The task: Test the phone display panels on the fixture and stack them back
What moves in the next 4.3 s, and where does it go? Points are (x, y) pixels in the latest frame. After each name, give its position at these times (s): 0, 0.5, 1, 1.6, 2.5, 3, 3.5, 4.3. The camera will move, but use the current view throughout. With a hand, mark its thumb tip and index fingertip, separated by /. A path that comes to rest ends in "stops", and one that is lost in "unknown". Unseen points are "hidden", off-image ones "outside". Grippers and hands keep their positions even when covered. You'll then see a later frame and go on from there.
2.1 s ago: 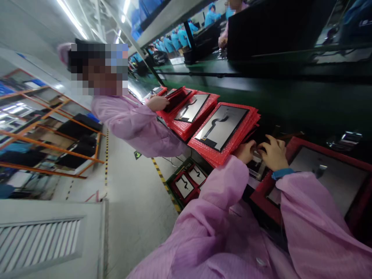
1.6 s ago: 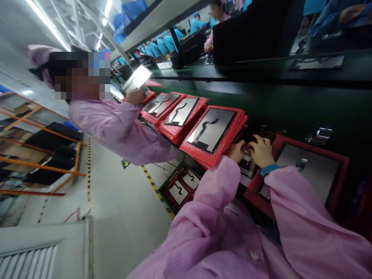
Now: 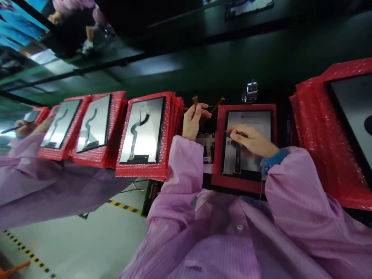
display panel with black flex cable: (248, 143) (248, 143) (243, 144) (244, 142) (245, 143) (251, 146) (253, 147) (251, 152)
orange ribbon cable: (195, 105) (213, 118) (220, 134) (220, 136) (220, 135) (210, 133) stops
left hand: (200, 102)/(206, 109) (215, 120)/(220, 124) (220, 135)/(223, 138) (221, 136)/(221, 141) (225, 138)/(221, 141) (209, 154)/(211, 148) (210, 157)/(212, 150) (211, 158)/(216, 149)
right hand: (229, 135)/(232, 142) (225, 144)/(230, 149) (230, 136)/(231, 141) (229, 136)/(229, 140) (226, 138)/(228, 143) (234, 126)/(230, 131) (232, 127)/(229, 131) (244, 138)/(242, 134)

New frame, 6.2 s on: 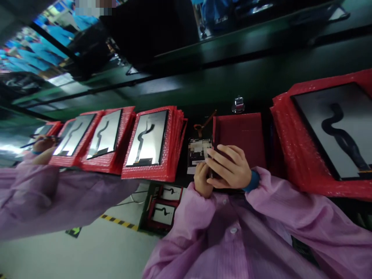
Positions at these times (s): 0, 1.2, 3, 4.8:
display panel with black flex cable: (213, 155) (214, 145) (210, 141) (210, 145)
left hand: (213, 167)/(214, 162) (205, 161)/(207, 152) (208, 158)/(207, 150) (209, 162)/(207, 150)
right hand: (206, 180)/(204, 161) (208, 174)/(205, 159) (204, 165)/(206, 147) (204, 175)/(199, 160)

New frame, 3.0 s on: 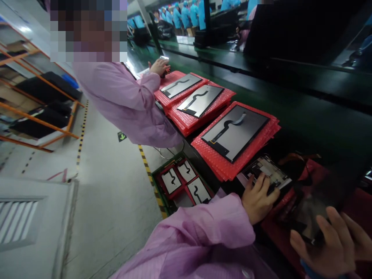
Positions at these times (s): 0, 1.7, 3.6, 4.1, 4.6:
display panel with black flex cable: (323, 200) (321, 205) (334, 206) (323, 209) (326, 206)
left hand: (272, 196)/(277, 188) (271, 200)/(278, 189) (371, 187)/outside (350, 177)/(366, 157) (349, 176)/(363, 154)
right hand: (284, 211)/(307, 199) (287, 227)/(297, 209) (270, 231)/(282, 205) (335, 202)/(326, 197) (329, 200)/(323, 196)

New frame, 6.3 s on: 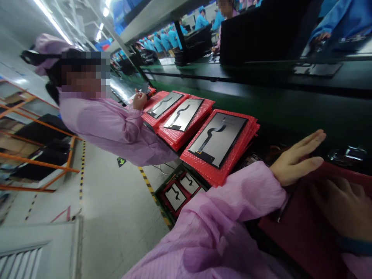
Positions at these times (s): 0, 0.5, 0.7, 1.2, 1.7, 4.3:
display panel with black flex cable: (296, 186) (304, 191) (306, 189) (312, 190) (315, 188) (315, 190)
left hand: (325, 159)/(333, 130) (324, 160)/(334, 137) (322, 161)/(333, 138) (326, 159)/(342, 142) (325, 160)/(341, 144) (331, 160)/(339, 141)
right hand: (312, 184)/(316, 187) (312, 185)/(316, 184) (319, 185)/(317, 183) (313, 186)/(305, 182) (313, 186)/(307, 186) (310, 187)/(307, 182)

